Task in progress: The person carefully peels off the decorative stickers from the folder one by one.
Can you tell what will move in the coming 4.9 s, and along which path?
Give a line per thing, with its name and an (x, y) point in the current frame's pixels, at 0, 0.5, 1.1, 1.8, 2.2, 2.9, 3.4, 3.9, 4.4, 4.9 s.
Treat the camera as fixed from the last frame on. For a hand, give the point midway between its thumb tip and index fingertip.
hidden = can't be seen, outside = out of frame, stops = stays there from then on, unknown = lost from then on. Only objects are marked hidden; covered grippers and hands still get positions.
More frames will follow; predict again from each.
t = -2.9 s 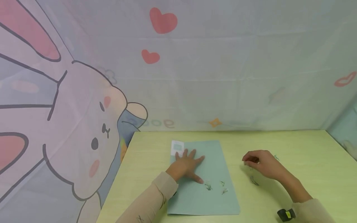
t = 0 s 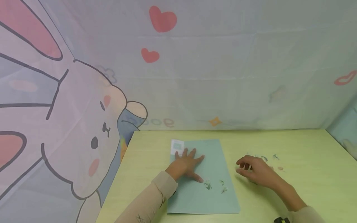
large clear flower sticker: (208, 185) (208, 185) (208, 185) (208, 185) (208, 185) (207, 186) (207, 186) (207, 186) (208, 185) (213, 179)
right hand: (232, 164) (218, 162) (207, 172) (204, 178) (204, 178) (204, 179) (204, 178) (203, 177) (206, 175) (210, 169)

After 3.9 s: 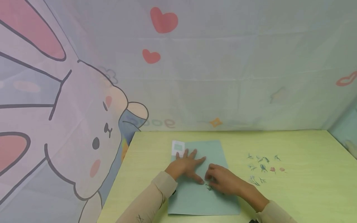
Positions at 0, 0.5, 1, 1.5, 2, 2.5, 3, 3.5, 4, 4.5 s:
large clear flower sticker: (208, 186) (210, 185) (214, 180) (221, 176) (235, 170) (260, 168) (272, 179) (275, 186) stops
right hand: (205, 177) (207, 176) (211, 169) (219, 166) (234, 162) (254, 158) (264, 169) (266, 175) (267, 175) (263, 169)

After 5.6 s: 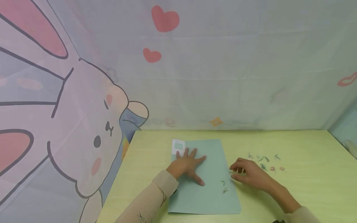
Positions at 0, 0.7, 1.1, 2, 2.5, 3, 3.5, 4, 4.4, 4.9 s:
small leafy sprig sticker: (224, 183) (224, 183) (224, 182) (224, 182) (223, 182) (223, 181) (223, 178) (234, 170) (248, 166) (274, 170)
right hand: (226, 169) (218, 178) (218, 179) (218, 180) (219, 180) (218, 178) (220, 174) (230, 166) (243, 162) (266, 164)

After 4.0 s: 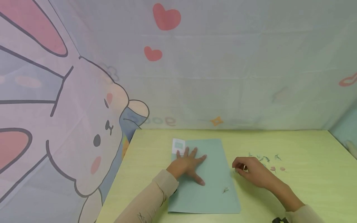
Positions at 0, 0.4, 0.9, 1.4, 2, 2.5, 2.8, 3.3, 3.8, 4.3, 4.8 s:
small leafy sprig sticker: (234, 170) (249, 166) (275, 170) (286, 178) stops
right hand: (230, 166) (244, 162) (267, 164) (277, 171) (276, 168) (253, 167) (243, 169) (234, 171) (225, 177) (220, 185) (221, 186)

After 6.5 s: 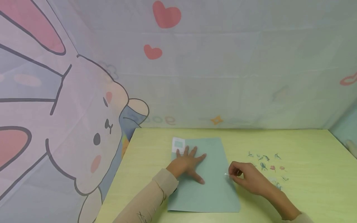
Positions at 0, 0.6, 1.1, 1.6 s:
small white flower sticker: (228, 176) (235, 157) (241, 160) (243, 163)
right hand: (226, 172) (230, 153) (236, 157) (237, 160)

